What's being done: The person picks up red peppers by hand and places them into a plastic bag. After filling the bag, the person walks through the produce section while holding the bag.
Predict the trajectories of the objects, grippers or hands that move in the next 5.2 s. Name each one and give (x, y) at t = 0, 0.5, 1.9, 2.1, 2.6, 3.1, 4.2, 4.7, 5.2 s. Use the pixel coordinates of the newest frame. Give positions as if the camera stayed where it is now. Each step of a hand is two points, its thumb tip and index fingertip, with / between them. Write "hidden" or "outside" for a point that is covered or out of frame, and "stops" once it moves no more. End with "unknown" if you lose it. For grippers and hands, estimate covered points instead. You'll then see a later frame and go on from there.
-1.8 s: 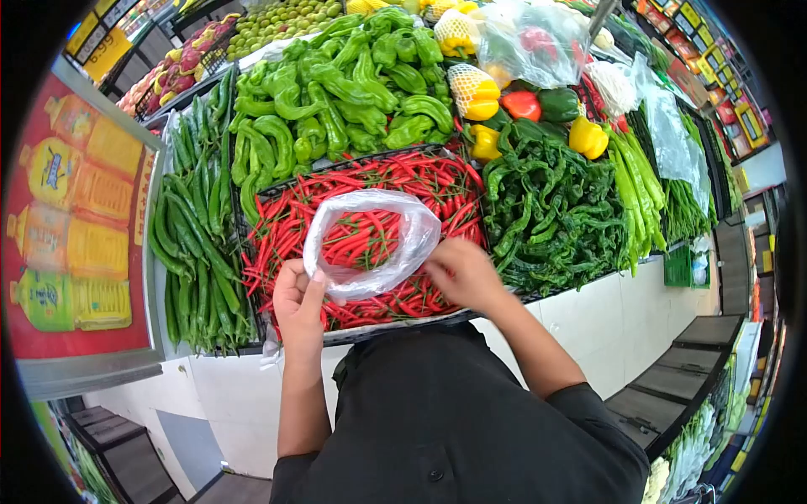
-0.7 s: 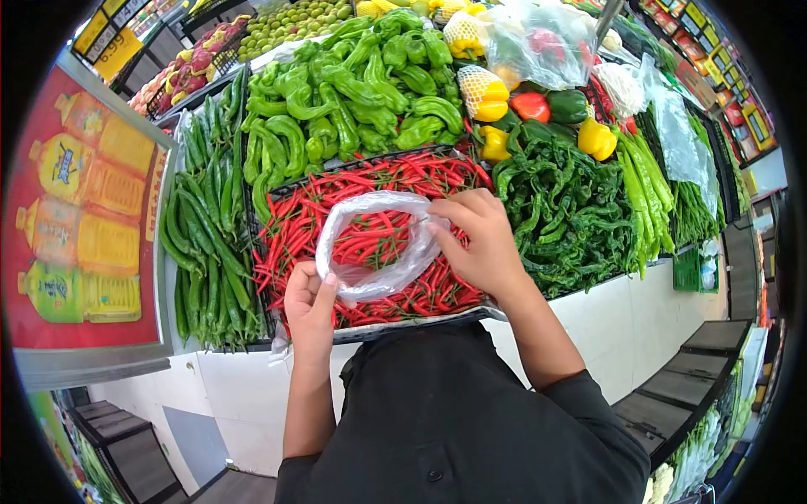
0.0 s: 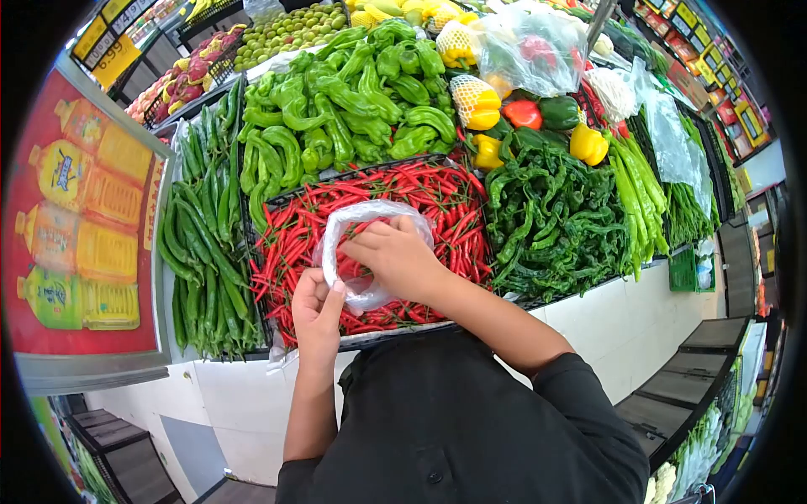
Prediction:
clear plastic bag: (369, 252) (367, 252) (372, 247) (371, 248) (361, 251) (367, 243) (351, 228) (356, 238) (359, 240)
red chili pepper: hidden hidden (442, 290) (426, 240) (353, 234) hidden hidden hidden hidden
small bunch of red chili peppers: hidden hidden hidden hidden hidden hidden hidden (401, 275) (399, 209)
left hand: (340, 282)/(337, 279) (322, 275)/(321, 273) (316, 274)/(319, 270) (318, 275)/(320, 271) (318, 281)/(320, 277) (302, 270)/(305, 266) (292, 264)/(296, 261) (300, 271)/(303, 269) (306, 275)/(311, 272)
right hand: (366, 269)/(349, 250) (425, 232)/(421, 212) (476, 272)/(475, 269) (467, 237)/(467, 233) (377, 245)/(366, 230) (433, 284)/(428, 272) (396, 278)/(383, 268) (421, 281)/(412, 270) (427, 200)/(423, 200)

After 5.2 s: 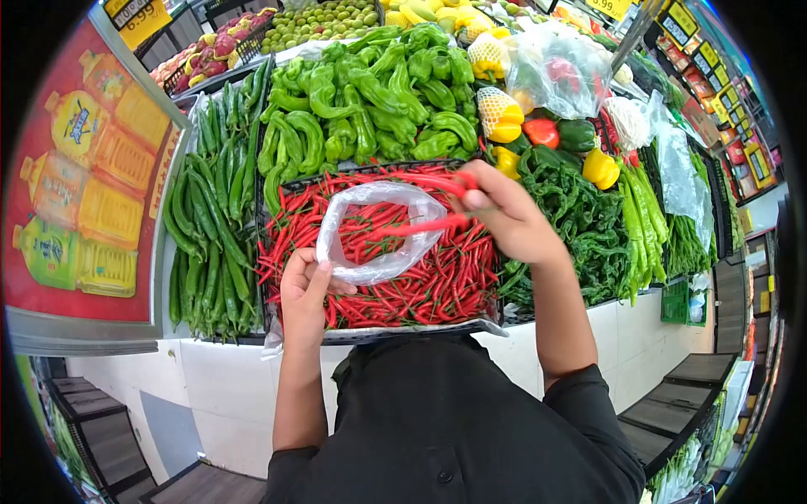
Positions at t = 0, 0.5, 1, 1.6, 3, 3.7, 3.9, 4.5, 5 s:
clear plastic bag: (381, 232) (376, 232) (375, 233) (371, 216) (368, 183) stops
small bunch of red chili peppers: (431, 204) (397, 227) hidden hidden hidden hidden hidden hidden hidden
red chili pepper: hidden hidden hidden hidden hidden (431, 286) (424, 274) (401, 179) hidden
left hand: (324, 260)/(328, 257) (324, 261)/(328, 258) (325, 264)/(329, 261) (324, 222)/(333, 227) (413, 260)/(406, 250) (433, 287)/(435, 288) (431, 275)/(429, 280) (395, 187)/(402, 171) (448, 239)/(456, 227)
right hand: (460, 199)/(455, 199) (430, 230)/(422, 219) (371, 253)/(354, 235) (411, 190)/(404, 185) (433, 245)/(439, 241) (447, 302)/(449, 295) (456, 310)/(449, 299) (480, 312)/(469, 303) (481, 269)/(486, 230)

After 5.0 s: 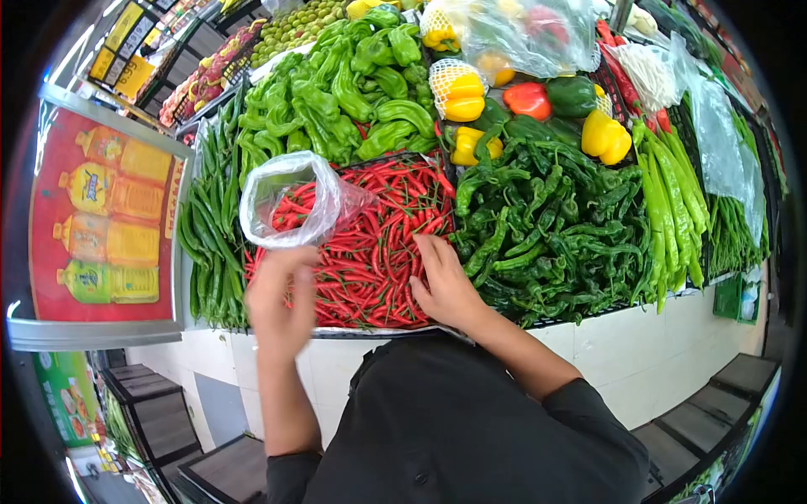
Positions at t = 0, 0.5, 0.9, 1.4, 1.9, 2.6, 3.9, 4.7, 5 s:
small bunch of red chili peppers: hidden hidden (364, 297) (338, 326) (318, 348) (347, 344) (214, 237) hidden hidden
left hand: (304, 268)/(311, 255) (368, 322)/(371, 303) (356, 310)/(371, 296) (302, 327)/(319, 333) (303, 340)/(317, 331) (311, 317)/(338, 308) (212, 245)/(220, 233) (216, 285)/(221, 278) (268, 336)/(270, 333)
right hand: (417, 278)/(418, 235) (405, 260)/(404, 219) (385, 339)/(365, 324) (371, 280)/(360, 268) (359, 273)/(359, 260) (363, 332)/(336, 332) unknown

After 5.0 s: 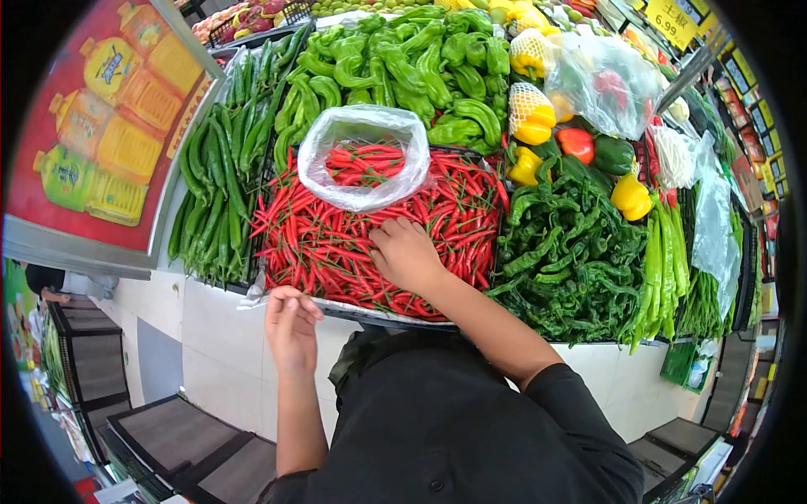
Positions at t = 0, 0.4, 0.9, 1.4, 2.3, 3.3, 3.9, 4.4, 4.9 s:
small bunch of red chili peppers: hidden (367, 270) (365, 313) (306, 320) (265, 275) (266, 265) (384, 170) hidden hidden
left hand: (290, 299)/(294, 295) (319, 291)/(331, 291) (366, 320)/(371, 322) (308, 320)/(315, 316) (274, 273)/(277, 279) (268, 249)/(273, 248) (374, 170)/(380, 155) (297, 165)/(302, 142) (302, 166)/(301, 144)
right hand: (379, 254)/(376, 238) (386, 270)/(380, 260) (374, 320)/(357, 300) (360, 265)/(357, 250) (344, 249)/(341, 231) (331, 296)/(310, 281) (400, 250)/(389, 234) (385, 195)/(388, 186) (380, 174)/(376, 167)

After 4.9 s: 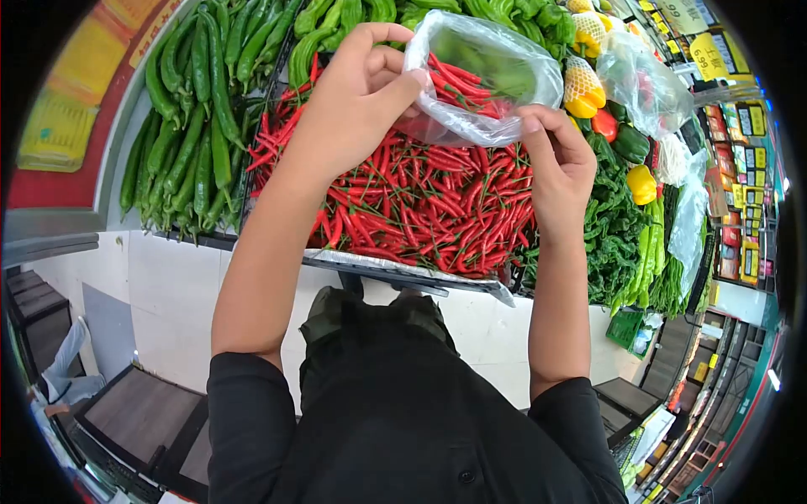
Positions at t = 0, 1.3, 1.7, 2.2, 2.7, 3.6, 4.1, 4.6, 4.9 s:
small bunch of red chili peppers: hidden hidden hidden (380, 231) (299, 233) (358, 212) (320, 216) (333, 221) (371, 240)
left hand: (429, 76)/(413, 45) (341, 202)/(346, 193) (384, 217)/(390, 213) (377, 232)/(393, 239) (288, 222)/(307, 217) (360, 210)/(369, 215) (332, 213)/(333, 212) (347, 209)/(353, 227) (359, 202)/(385, 212)
right hand: (523, 121)/(517, 110) (438, 204)/(436, 185) (454, 196)/(458, 182) (407, 275)/(393, 264) (392, 191)/(393, 171) (410, 253)/(413, 232) (441, 187)/(444, 166) (445, 193)/(444, 182) (417, 225)/(420, 226)

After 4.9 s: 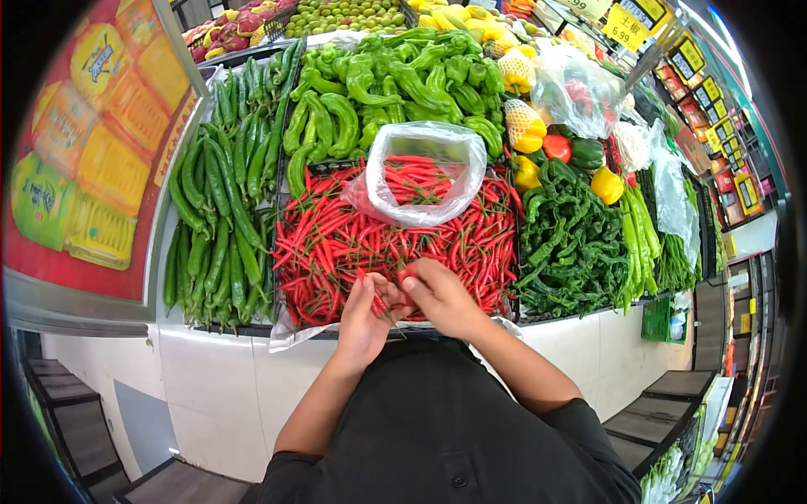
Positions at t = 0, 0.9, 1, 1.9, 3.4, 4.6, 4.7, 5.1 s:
small bunch of red chili peppers: (377, 302) (372, 314) (383, 313) (354, 248) hidden hidden hidden hidden
left hand: (363, 277)/(383, 279) (373, 302)/(383, 288) (375, 299)/(390, 288) (379, 256)/(377, 245) (370, 143)/(367, 127) (407, 309)/(408, 301) (411, 312)/(409, 300) (406, 287)/(409, 294)
right hand: (406, 283)/(410, 284) (407, 317)/(393, 305) (409, 309)/(398, 299) (454, 301)/(445, 279) (472, 168)/(465, 164) (431, 290)/(438, 288) (435, 288)/(442, 290) (435, 274)/(433, 270)

